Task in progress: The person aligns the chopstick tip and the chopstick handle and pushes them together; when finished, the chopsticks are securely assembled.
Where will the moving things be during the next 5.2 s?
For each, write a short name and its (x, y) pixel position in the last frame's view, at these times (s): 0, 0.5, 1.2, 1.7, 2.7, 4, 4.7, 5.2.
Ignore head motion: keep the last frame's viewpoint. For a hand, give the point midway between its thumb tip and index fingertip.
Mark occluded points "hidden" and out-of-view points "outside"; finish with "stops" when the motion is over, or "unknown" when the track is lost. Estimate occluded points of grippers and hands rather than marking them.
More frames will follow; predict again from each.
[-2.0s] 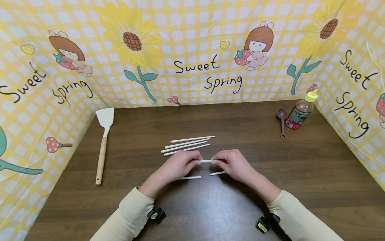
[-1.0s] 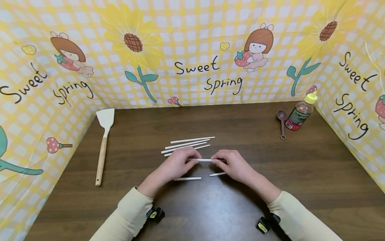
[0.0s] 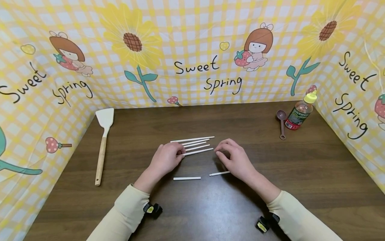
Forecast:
white chopstick handle: (186, 154) (182, 151) (170, 155) stops
white chopstick handle: (187, 178) (187, 178) (187, 178) (187, 178) (197, 175) (197, 157) (198, 158) (200, 159)
white chopstick tip: (220, 173) (220, 173) (220, 173) (214, 174) (214, 171) (212, 159) stops
left hand: (178, 155) (172, 153) (189, 169) (188, 176) (188, 174) (190, 157) (192, 158) (192, 159)
right hand: (209, 152) (207, 156) (206, 165) (207, 172) (208, 170) (205, 160) stops

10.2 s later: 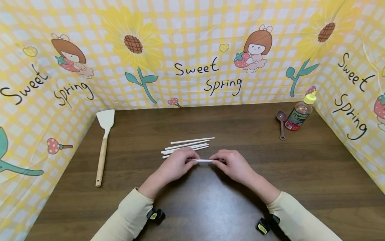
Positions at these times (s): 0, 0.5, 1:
white chopstick handle: (199, 161) (193, 157) (188, 156)
left hand: (192, 161) (184, 158) (180, 157)
right hand: (204, 161) (210, 153) (209, 153)

